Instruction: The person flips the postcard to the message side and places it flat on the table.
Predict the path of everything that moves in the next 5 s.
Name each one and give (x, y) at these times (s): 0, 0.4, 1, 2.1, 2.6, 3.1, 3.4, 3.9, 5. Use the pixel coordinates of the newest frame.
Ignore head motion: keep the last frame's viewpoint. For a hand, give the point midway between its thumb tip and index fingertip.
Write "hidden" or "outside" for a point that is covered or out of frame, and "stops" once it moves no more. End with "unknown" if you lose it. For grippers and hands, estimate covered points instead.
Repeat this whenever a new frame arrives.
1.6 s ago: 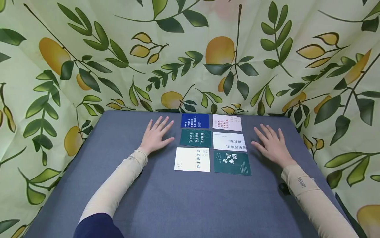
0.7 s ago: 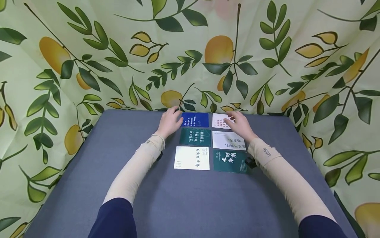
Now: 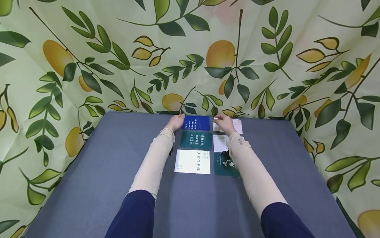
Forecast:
left hand: (185, 114) (184, 117) (183, 118) (183, 114) (180, 112) (187, 117) (187, 121) (187, 128) (187, 129)
right hand: (217, 119) (213, 122) (213, 125) (217, 120) (213, 119) (213, 121) (214, 123) (213, 126) (211, 132)

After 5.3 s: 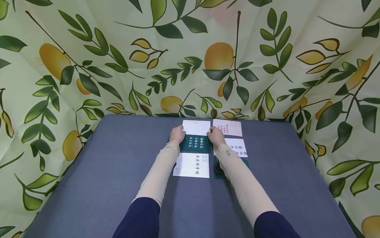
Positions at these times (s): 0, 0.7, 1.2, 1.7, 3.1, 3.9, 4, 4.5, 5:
left hand: (185, 130) (206, 119) (214, 119) (216, 120) (218, 114) (217, 118) (217, 119) (218, 123) (218, 127)
right hand: (211, 131) (233, 125) (244, 129) (246, 129) (251, 119) (248, 120) (248, 120) (249, 124) (247, 127)

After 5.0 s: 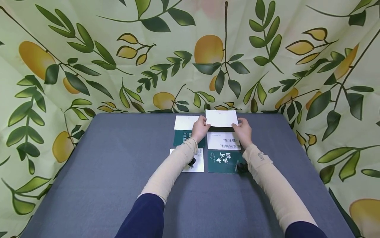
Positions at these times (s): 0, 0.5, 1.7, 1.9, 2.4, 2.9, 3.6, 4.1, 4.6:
left hand: (210, 122) (213, 128) (214, 132) (215, 130) (209, 122) (194, 126) (182, 137) (180, 137) (177, 133)
right hand: (239, 121) (238, 125) (238, 129) (238, 128) (236, 122) (221, 124) (206, 136) (205, 137) (208, 135)

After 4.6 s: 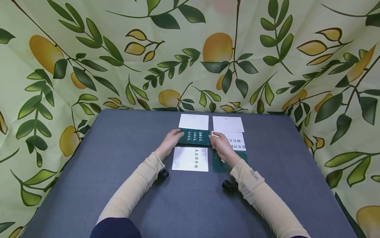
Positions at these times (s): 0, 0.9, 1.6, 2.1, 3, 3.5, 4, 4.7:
dark green postcard with three lines of text: (194, 136) (196, 132) (195, 130) (194, 127) (194, 134) (193, 136) stops
left hand: (183, 131) (181, 126) (180, 127) (180, 128) (181, 135) (180, 139) (180, 141) (179, 136)
right hand: (214, 135) (218, 132) (214, 130) (213, 129) (211, 136) (208, 141) stops

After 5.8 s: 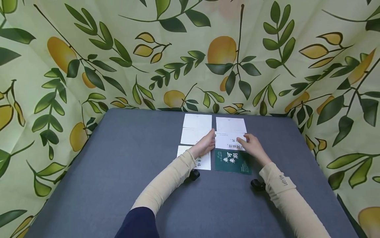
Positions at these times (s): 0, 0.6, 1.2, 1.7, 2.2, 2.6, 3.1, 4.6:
white postcard with dark blue text: (230, 141) (231, 141) (233, 136) (233, 130) (231, 130) (229, 127) (230, 128) (234, 138)
left hand: (216, 133) (217, 133) (216, 128) (216, 125) (216, 124) (216, 125) (218, 130) (226, 143)
right hand: (244, 137) (251, 139) (250, 135) (254, 130) (251, 131) (251, 131) (250, 136) (252, 141)

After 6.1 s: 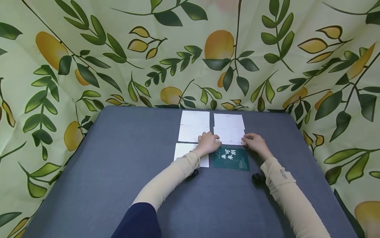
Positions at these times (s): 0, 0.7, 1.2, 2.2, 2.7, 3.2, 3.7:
cream postcard with green calligraphy: (186, 151) (186, 151) (186, 151) (194, 153) (191, 153) (192, 147) (195, 138)
left hand: (222, 141) (203, 145) (188, 151) (174, 147) (173, 147) (177, 145) (181, 140)
right hand: (246, 139) (222, 142) (211, 151) (211, 151) (211, 151) (212, 147) (218, 141)

